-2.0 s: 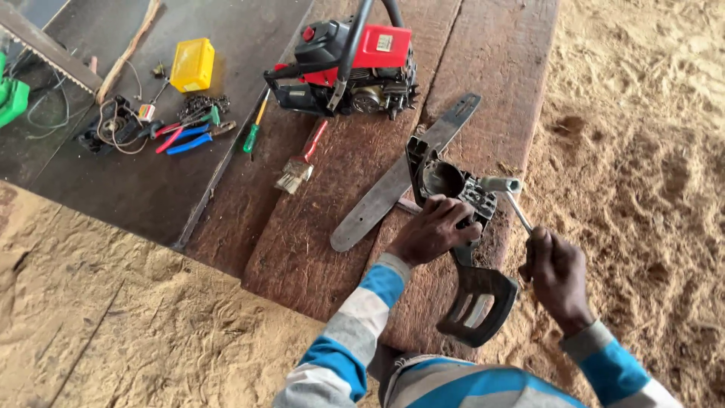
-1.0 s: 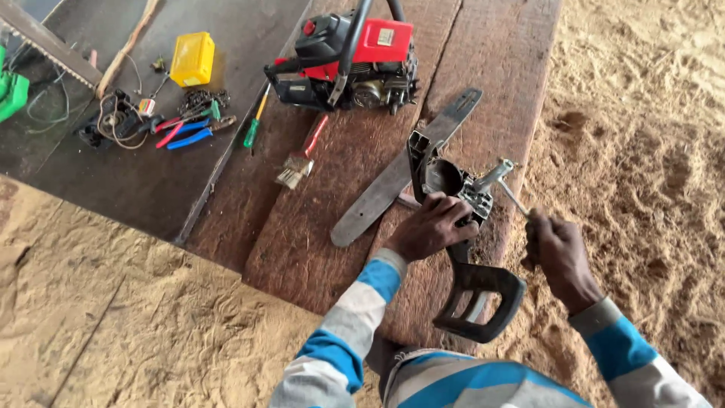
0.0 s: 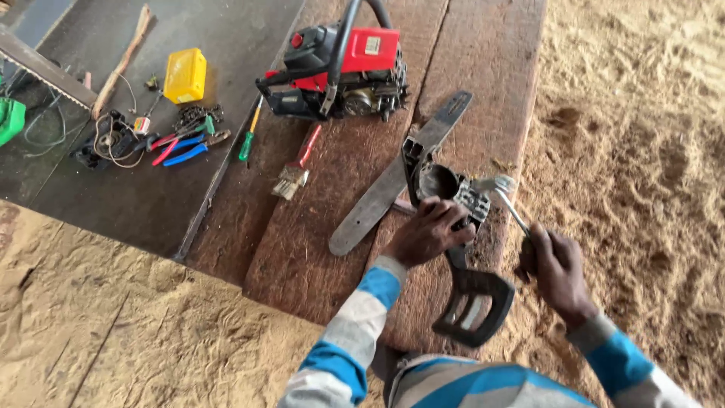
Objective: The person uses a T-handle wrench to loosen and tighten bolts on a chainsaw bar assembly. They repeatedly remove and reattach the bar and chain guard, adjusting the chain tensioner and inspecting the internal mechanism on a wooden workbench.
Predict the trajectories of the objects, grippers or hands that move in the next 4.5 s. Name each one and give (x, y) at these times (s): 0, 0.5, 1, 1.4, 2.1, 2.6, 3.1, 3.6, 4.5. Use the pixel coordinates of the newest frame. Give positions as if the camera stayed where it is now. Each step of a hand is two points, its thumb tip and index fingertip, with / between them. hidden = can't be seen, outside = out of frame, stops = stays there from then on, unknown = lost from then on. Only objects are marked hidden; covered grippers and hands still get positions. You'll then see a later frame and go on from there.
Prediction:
black chainsaw clutch cover with hand guard: (453, 235) (452, 233) (393, 172) (430, 195) (427, 193) (435, 205) (439, 207) (445, 206) (452, 209)
metal T-handle socket wrench: (509, 206) (518, 206) (549, 202) (543, 208) (489, 216) (491, 223) (509, 202) (485, 221) (484, 212)
left hand: (466, 234)/(464, 228) (459, 228)/(462, 227) (441, 181)/(431, 172) (408, 167)/(413, 163) (400, 163)/(405, 157) (407, 173)/(414, 168) (414, 174)/(419, 166) (418, 173)/(428, 171) (428, 176)/(436, 170)
right hand: (533, 228)/(528, 257) (537, 229)/(529, 258) (559, 230)/(545, 237) (549, 234)/(532, 245) (514, 233)/(509, 244) (507, 235)/(506, 266) (522, 226)/(511, 238) (506, 237)/(501, 263) (503, 230)/(494, 244)

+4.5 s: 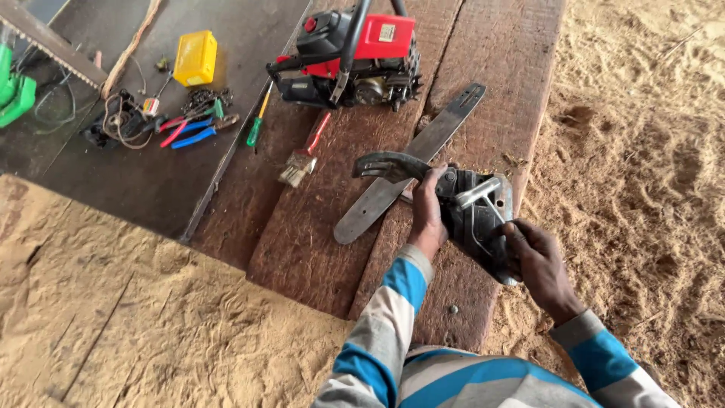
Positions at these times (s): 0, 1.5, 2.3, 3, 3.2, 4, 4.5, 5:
metal T-handle socket wrench: (492, 207) (505, 214) (506, 217) (536, 215) (543, 212) (546, 196) (529, 197) (503, 197)
left hand: (436, 169)/(444, 164) (426, 160)/(428, 167) (420, 159)/(427, 167) (418, 162)/(426, 169) (416, 162)/(425, 168) (425, 162)/(428, 166) (428, 163)/(432, 169) (436, 163)/(445, 168)
right hand: (510, 227)/(500, 240) (520, 229)/(514, 219) (526, 229)/(520, 218) (542, 229)/(539, 219) (542, 227)/(538, 219) (546, 208)/(541, 204) (545, 207)/(538, 209) (524, 206)/(519, 205)

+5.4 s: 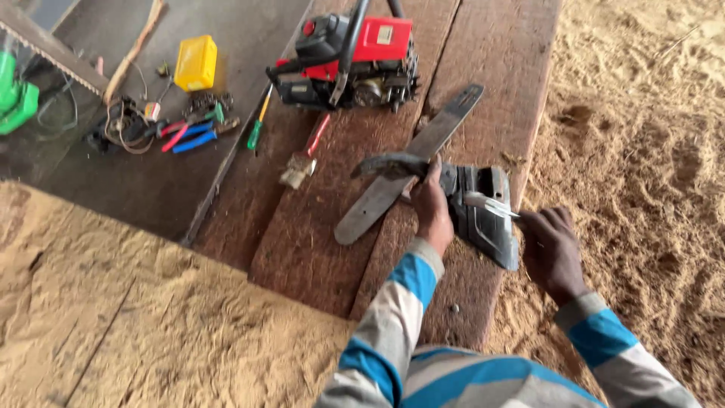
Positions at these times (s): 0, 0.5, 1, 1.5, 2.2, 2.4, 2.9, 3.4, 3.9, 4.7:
black chainsaw clutch cover with hand guard: (462, 199) (455, 198) (452, 198) (451, 199) (427, 184) (395, 204) (416, 211) (460, 212) (457, 210) (467, 196)
metal T-handle socket wrench: (503, 211) (517, 208) (538, 208) (521, 191) (576, 193) (562, 200) (529, 231) (498, 237) (525, 221) (553, 217)
left hand: (433, 159)/(443, 164) (427, 159)/(430, 166) (424, 159)/(424, 165) (423, 158)/(424, 162) (372, 160)/(393, 163) (355, 147)/(384, 170) (379, 141)/(409, 179) (427, 147)/(452, 186) (419, 149)/(448, 180) (414, 163)/(438, 162)
right hand: (523, 219)/(521, 216) (533, 226)/(527, 224) (544, 216)/(540, 212) (546, 199)/(540, 199) (584, 210)/(573, 210) (574, 222)/(564, 222) (544, 248)/(533, 254) (522, 248)/(517, 253) (534, 239)/(525, 261) (561, 235)/(537, 251)

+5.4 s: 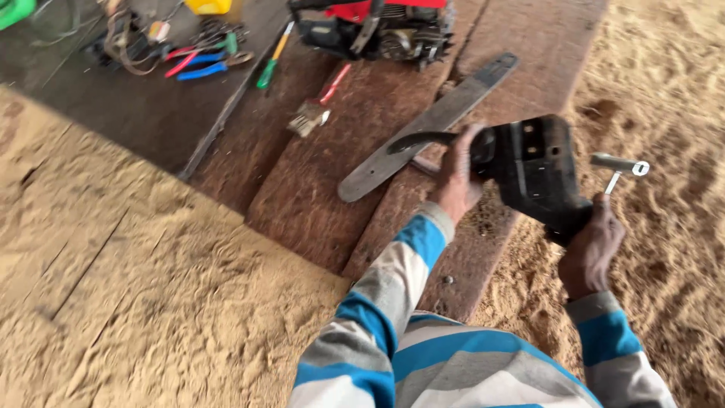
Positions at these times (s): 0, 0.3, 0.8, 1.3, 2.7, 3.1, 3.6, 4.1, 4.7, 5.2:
black chainsaw clutch cover with hand guard: (515, 164) (516, 156) (511, 153) (508, 150) (511, 168) (506, 171) (494, 164) (487, 165) (488, 172) (490, 172)
metal T-handle socket wrench: (613, 181) (592, 173) (594, 161) (596, 169) (600, 188) (587, 184) (564, 185) (587, 188) (560, 185) (576, 188)
left hand: (480, 127)/(489, 130) (509, 131)/(512, 129) (504, 133)/(506, 133) (503, 127)/(505, 128) (488, 124)/(492, 126) (483, 126)/(485, 134) (468, 120)/(475, 124) (463, 122)/(465, 131) (460, 124)/(462, 134) unknown
right hand: (606, 189)/(580, 212) (590, 182)/(574, 210) (592, 172)/(578, 204) (603, 183)/(584, 205) (598, 205)/(596, 201) (587, 201)/(583, 199) (598, 201)/(587, 203) (590, 200)/(579, 202) (580, 200)/(566, 201) (578, 196)/(570, 203)

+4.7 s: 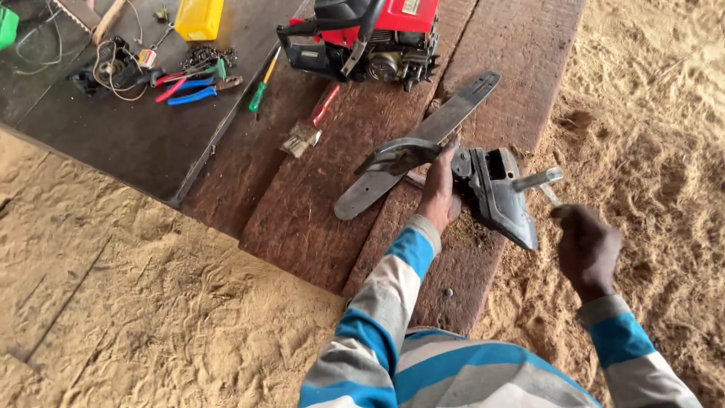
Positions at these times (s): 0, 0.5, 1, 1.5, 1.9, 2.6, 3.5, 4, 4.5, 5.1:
black chainsaw clutch cover with hand guard: (478, 184) (480, 184) (483, 184) (479, 182) (473, 171) (406, 190) (423, 184) (382, 174) (388, 158) (405, 167)
metal T-handle socket wrench: (548, 194) (564, 195) (536, 197) (527, 201) (632, 182) (555, 207) (514, 198) (485, 201) (491, 196) (500, 203)
right hand: (568, 207)/(555, 209) (566, 203)/(559, 211) (547, 203)/(538, 208) (548, 209)/(538, 215) (623, 202)/(598, 220) (564, 222)/(551, 237) (474, 239)/(477, 232) (443, 240)/(450, 228) (443, 239)/(459, 228) (492, 221)/(479, 248)

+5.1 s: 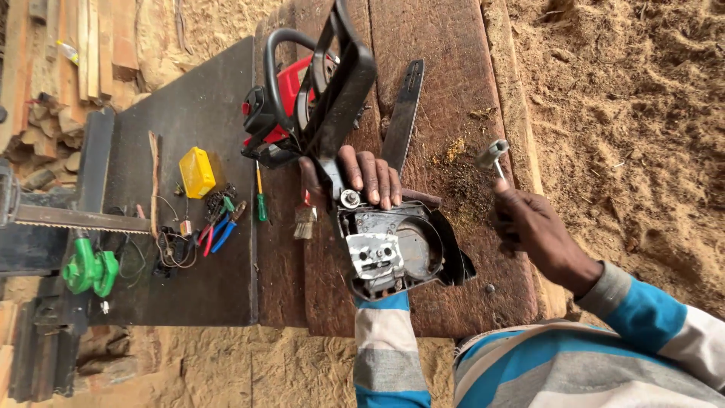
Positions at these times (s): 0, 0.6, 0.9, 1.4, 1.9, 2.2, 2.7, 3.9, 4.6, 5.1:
black chainsaw clutch cover with hand guard: (374, 213) (398, 173) (441, 169) (461, 171) (463, 166) (465, 168) stops
metal T-handle socket wrench: (498, 169) (506, 187) (543, 164) (527, 150) (543, 156) (518, 156) (526, 154) (536, 135) (511, 134) (516, 129)
left hand: (296, 157)/(352, 181) (349, 131)/(388, 144) (371, 153)/(389, 155) (414, 152)/(429, 150) (412, 148)/(418, 145) (412, 153)/(418, 147) (413, 155)/(423, 150) (414, 162)/(422, 154) (416, 161)/(420, 152) (414, 156)/(426, 150)
right hand: (500, 192)/(507, 221) (522, 207)/(524, 209) (553, 184)/(550, 182) (547, 164)/(542, 167) (549, 170)/(545, 174) (551, 161)/(544, 171) (542, 162)/(543, 165) (541, 147)/(538, 155) (527, 136)/(534, 146) (527, 137)/(540, 147)

